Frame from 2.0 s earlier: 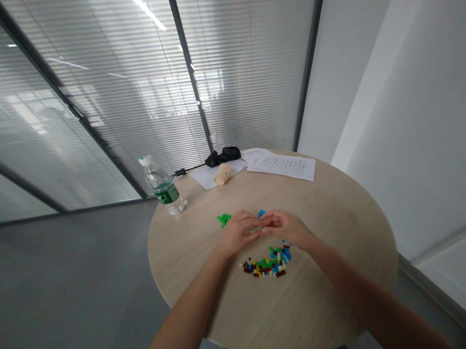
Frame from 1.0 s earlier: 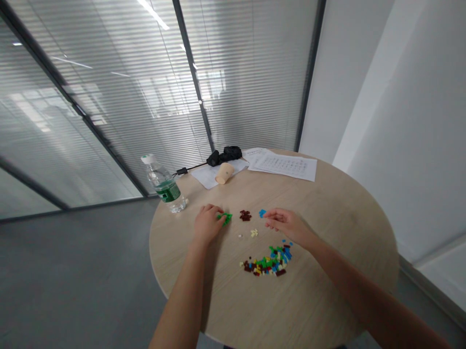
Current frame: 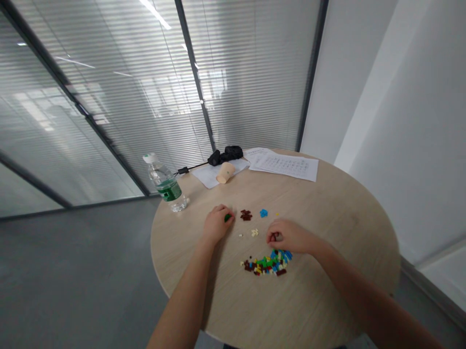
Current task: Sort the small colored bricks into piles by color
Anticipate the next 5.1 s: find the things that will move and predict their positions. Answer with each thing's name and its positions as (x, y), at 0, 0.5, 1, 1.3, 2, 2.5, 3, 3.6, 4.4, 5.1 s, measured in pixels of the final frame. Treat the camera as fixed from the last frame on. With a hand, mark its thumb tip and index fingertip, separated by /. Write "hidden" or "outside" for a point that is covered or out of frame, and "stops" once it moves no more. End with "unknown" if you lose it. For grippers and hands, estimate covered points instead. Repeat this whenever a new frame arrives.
small green brick: hidden (267, 239) (262, 228) hidden hidden hidden hidden hidden hidden hidden
small green brick: hidden hidden hidden hidden hidden hidden (272, 249) (270, 249) (263, 228) hidden
left hand: (232, 217)/(234, 218) (243, 216)/(244, 214) (264, 229)/(262, 230) (247, 216)/(246, 216) (224, 215)/(222, 218) (226, 224)/(225, 213) (225, 223)/(227, 215) (233, 215)/(235, 213) (268, 234)/(264, 231) (225, 213)/(226, 214)
right hand: (271, 245)/(269, 246) (269, 238)/(267, 241) (262, 229)/(264, 224) (267, 221)/(266, 218) (267, 222)/(266, 220) (268, 222)/(266, 221) (267, 225)/(265, 224) (272, 252)/(270, 252) (263, 231)/(264, 225) (267, 225)/(265, 223)

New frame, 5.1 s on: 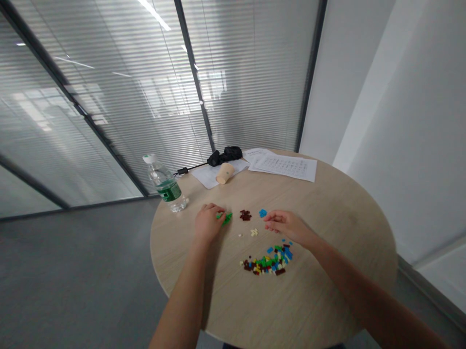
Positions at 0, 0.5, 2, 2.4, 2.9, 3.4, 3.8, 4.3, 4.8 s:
left hand: (224, 213)/(226, 214) (228, 213)/(230, 211) (251, 225)/(253, 226) (252, 226)/(254, 227) (250, 227)/(253, 229) (236, 216)/(238, 218) (238, 218)/(241, 218) (240, 218)/(242, 220) (242, 220)/(245, 222)
right hand: (266, 225)/(264, 223) (267, 224)/(265, 223) (266, 211)/(266, 212) (264, 216)/(263, 216) (266, 215)/(264, 215) (275, 241)/(273, 242) (280, 246)/(274, 247) (279, 248)/(274, 250) (280, 245)/(271, 245)

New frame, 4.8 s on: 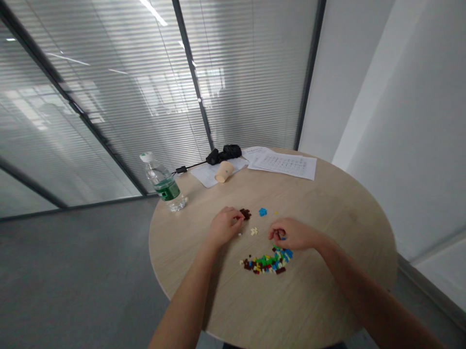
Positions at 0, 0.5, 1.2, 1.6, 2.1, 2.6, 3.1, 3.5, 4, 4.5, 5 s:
small green brick: (275, 245) (274, 244) (266, 225) (262, 225) hidden hidden hidden hidden hidden hidden hidden
small blue brick: hidden hidden (283, 239) (283, 239) (283, 239) (283, 239) (283, 238) (280, 225) (265, 215) hidden hidden
left hand: (242, 219)/(245, 221) (242, 219)/(245, 221) (265, 231)/(264, 225) (260, 228)/(259, 226) (226, 216)/(226, 215) (224, 215)/(223, 215) (232, 219)/(233, 218) (232, 214)/(233, 214) (239, 216)/(241, 215) (239, 216)/(241, 216) (247, 224)/(251, 224)
right hand: (280, 243)/(271, 243) (278, 246)/(274, 246) (266, 226)/(267, 222) (264, 225)/(265, 221) (268, 220)/(267, 217) (271, 217)/(268, 215) (287, 239)/(284, 241) (281, 225)/(280, 227) (265, 215)/(264, 217) (267, 215)/(265, 217) (272, 237)/(272, 239)

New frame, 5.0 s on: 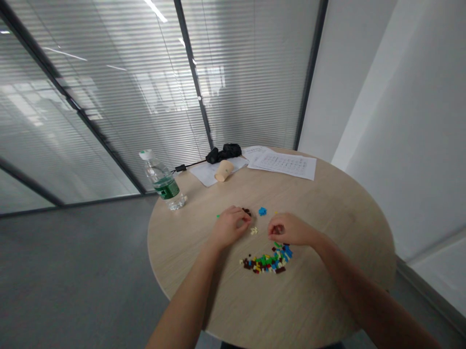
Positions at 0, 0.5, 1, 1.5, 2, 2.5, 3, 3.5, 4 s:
flat green brick: (277, 244) (275, 242) (270, 230) (261, 227) (222, 215) hidden hidden hidden hidden
small dark brown brick: (273, 248) (273, 248) (273, 248) (273, 248) (273, 248) (273, 248) (272, 247) (263, 225) (262, 225)
left hand: (247, 223)/(250, 224) (247, 221)/(250, 222) (242, 213)/(244, 211) (260, 226)/(260, 226) (220, 211)/(220, 213) (219, 214)/(220, 216) (219, 212)/(219, 214) (260, 226)/(261, 225) (262, 227)/(261, 228)
right hand: (272, 237)/(271, 239) (277, 240)/(277, 243) (269, 230)/(270, 232) (263, 229)/(263, 228) (266, 220)/(265, 221) (268, 232)/(264, 232) (275, 249)/(272, 250) (264, 226)/(263, 226) (263, 228)/(262, 227)

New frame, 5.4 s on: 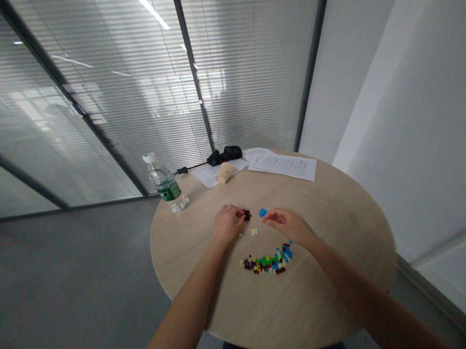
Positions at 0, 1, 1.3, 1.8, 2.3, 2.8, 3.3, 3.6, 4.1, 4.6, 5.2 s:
small yellow brick: (267, 255) (267, 255) (267, 255) (264, 252) (269, 234) (277, 216) hidden hidden hidden hidden hidden
dark brown brick: hidden hidden hidden hidden (245, 261) (245, 261) (245, 260) (246, 260) (247, 259) (248, 251) (243, 215)
left hand: (242, 216)/(243, 217) (243, 215)/(244, 215) (249, 220)/(251, 221) (252, 224)/(254, 226) (252, 224)/(254, 225) (249, 234)/(253, 235) (240, 268)/(248, 262) (243, 268)/(248, 263) (242, 268)/(247, 265) (249, 255)/(247, 253) (242, 214)/(242, 215)
right hand: (266, 221)/(264, 222) (267, 235)/(264, 237) (268, 251)/(267, 254) (267, 253)/(264, 256) (268, 233)/(270, 235) (278, 216)/(277, 216) (272, 221)/(270, 221) (271, 222)/(269, 222) (270, 223)/(268, 223) (271, 222)/(268, 222) (269, 225)/(266, 227)

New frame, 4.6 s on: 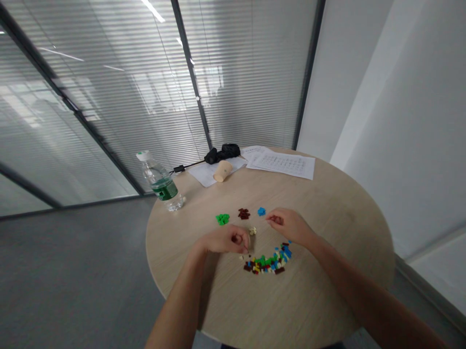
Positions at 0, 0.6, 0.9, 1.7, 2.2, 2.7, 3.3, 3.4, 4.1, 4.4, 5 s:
dark brown brick: (247, 251) (241, 214) hidden hidden hidden hidden hidden hidden hidden hidden hidden
small blue brick: (277, 249) (277, 249) (277, 249) (275, 248) (269, 228) (263, 213) hidden hidden hidden hidden hidden
small cream brick: (240, 258) (240, 258) (240, 258) (240, 258) (240, 258) (240, 258) (240, 258) (240, 258) (249, 243) (251, 229) (255, 229)
left hand: (248, 255)/(245, 253) (240, 214)/(240, 214) (240, 215)/(241, 215) (240, 215)/(240, 214) (240, 214)/(240, 215) (245, 215)/(246, 217) (244, 244)/(252, 245) (240, 252)/(248, 254) (244, 245)/(249, 246) (246, 228)/(251, 229) (251, 229)/(254, 231)
right hand: (269, 222)/(266, 221) (268, 224)/(265, 226) (267, 225)/(264, 227) (276, 249)/(274, 249) (269, 226)/(269, 229) (264, 213)/(263, 214) (267, 218)/(264, 219) (267, 219)/(264, 220) (265, 222)/(262, 223) (265, 223)/(262, 224) (265, 258)/(266, 257)

